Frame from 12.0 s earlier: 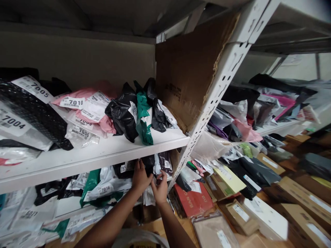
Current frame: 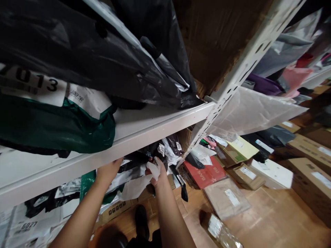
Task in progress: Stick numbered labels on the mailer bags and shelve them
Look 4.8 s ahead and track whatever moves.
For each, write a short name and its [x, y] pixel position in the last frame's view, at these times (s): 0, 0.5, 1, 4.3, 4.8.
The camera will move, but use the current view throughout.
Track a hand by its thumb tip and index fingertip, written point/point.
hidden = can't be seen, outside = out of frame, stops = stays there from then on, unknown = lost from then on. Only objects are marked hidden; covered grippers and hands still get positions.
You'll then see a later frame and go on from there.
black mailer bag labeled 7021: [142, 156] [146, 155] [150, 153] outside outside
white label backing paper: [139, 185] [147, 181] [150, 184] [219, 106] [201, 114]
left hand: [124, 150]/[119, 146] [132, 139]/[128, 138] [138, 143]/[136, 141] unknown
right hand: [154, 155]/[151, 160] [158, 155]/[155, 160] [152, 158]/[150, 166] [150, 60]/[143, 40] [138, 57]/[137, 41]

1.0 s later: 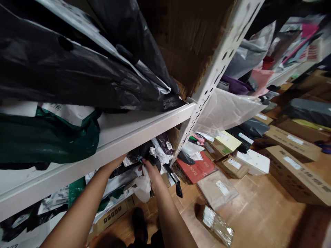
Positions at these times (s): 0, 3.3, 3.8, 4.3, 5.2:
black mailer bag labeled 7021: [141, 155] outside outside outside hidden
white label backing paper: [143, 186] [193, 109] [179, 116] [190, 136] outside
right hand: [144, 159]/[142, 168] [126, 68]/[120, 47] [115, 65]/[116, 47] [130, 77]/outside outside

